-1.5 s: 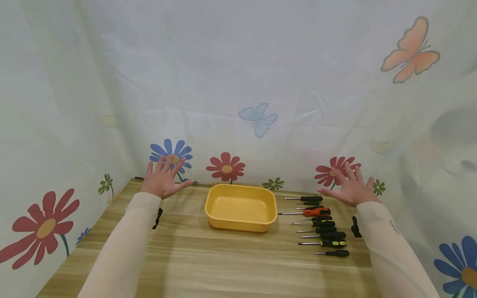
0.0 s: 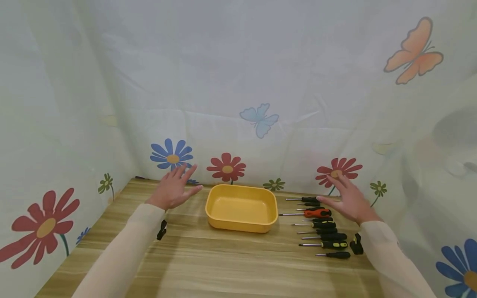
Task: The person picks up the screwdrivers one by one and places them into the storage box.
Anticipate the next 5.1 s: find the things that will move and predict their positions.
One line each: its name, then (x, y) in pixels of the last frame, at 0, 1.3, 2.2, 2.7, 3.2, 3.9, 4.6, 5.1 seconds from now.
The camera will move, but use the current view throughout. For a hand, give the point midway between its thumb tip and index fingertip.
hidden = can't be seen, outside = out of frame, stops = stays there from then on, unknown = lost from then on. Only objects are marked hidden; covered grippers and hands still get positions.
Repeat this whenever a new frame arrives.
left hand: (196, 176) (201, 189) (205, 195) stops
right hand: (317, 186) (324, 205) (332, 214) (334, 217) (336, 221) (337, 233) (337, 244) (336, 247)

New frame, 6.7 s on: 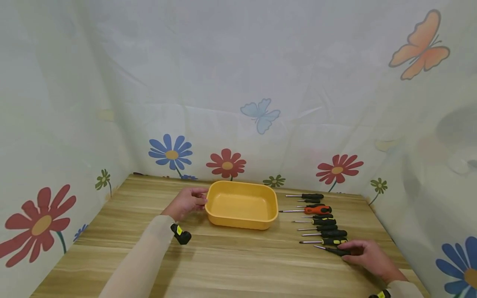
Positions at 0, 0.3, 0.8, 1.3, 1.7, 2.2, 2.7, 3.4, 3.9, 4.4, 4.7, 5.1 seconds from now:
small black screwdriver: (334, 251) (334, 250) (333, 247) (328, 239) (323, 232) (314, 223) (309, 214) (296, 204) (284, 199) (275, 197) (270, 195) (263, 192)
right hand: (332, 250) (332, 251) (332, 247) (327, 238) (321, 230) (314, 221) (308, 213) (295, 204) (284, 198) (275, 196) (270, 195) (264, 192)

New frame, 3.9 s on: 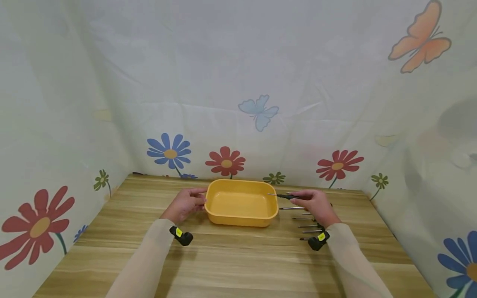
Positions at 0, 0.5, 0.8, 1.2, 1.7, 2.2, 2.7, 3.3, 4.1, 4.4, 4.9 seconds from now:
small black screwdriver: (284, 196) (275, 194) (270, 193) (263, 190) (256, 189) (254, 189) (251, 191) (250, 191) (249, 193) stops
right hand: (284, 195) (275, 194) (270, 193) (263, 189) (256, 188) (254, 188) (250, 189) (249, 188) (248, 191) stops

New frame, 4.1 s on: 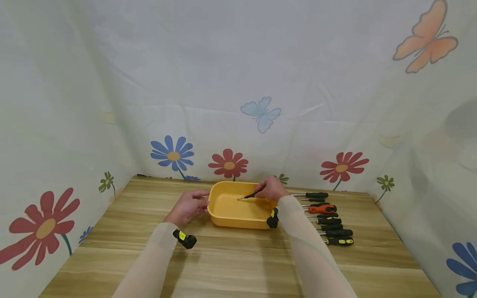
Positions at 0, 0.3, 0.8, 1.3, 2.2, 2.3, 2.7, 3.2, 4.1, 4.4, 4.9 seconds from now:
right hand: (250, 193) (250, 193) (249, 195) (249, 197) (251, 202) (251, 202) (251, 201) (251, 196) (264, 192) (273, 193) (290, 198)

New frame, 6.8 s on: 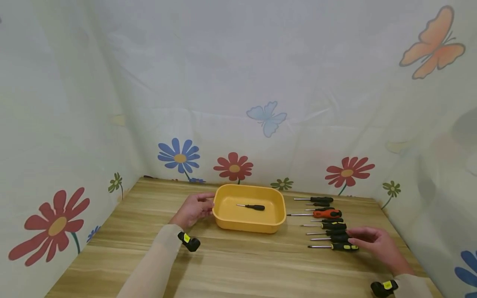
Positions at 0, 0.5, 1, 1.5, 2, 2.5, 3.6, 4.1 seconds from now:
black and yellow screwdriver: (337, 247) (337, 247) (337, 247) (334, 247) (331, 248) (331, 247) (319, 234) (311, 224)
right hand: (341, 232) (347, 239) (347, 241) (344, 242) (338, 245) (338, 248) (326, 239) (322, 229)

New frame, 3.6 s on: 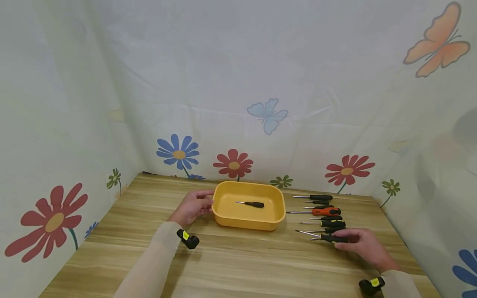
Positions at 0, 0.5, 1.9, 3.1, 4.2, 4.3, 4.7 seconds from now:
black and yellow screwdriver: (326, 238) (320, 227) (298, 208) (277, 201) (259, 202) stops
right hand: (325, 237) (321, 227) (300, 209) (279, 201) (261, 201) (260, 201) (256, 202)

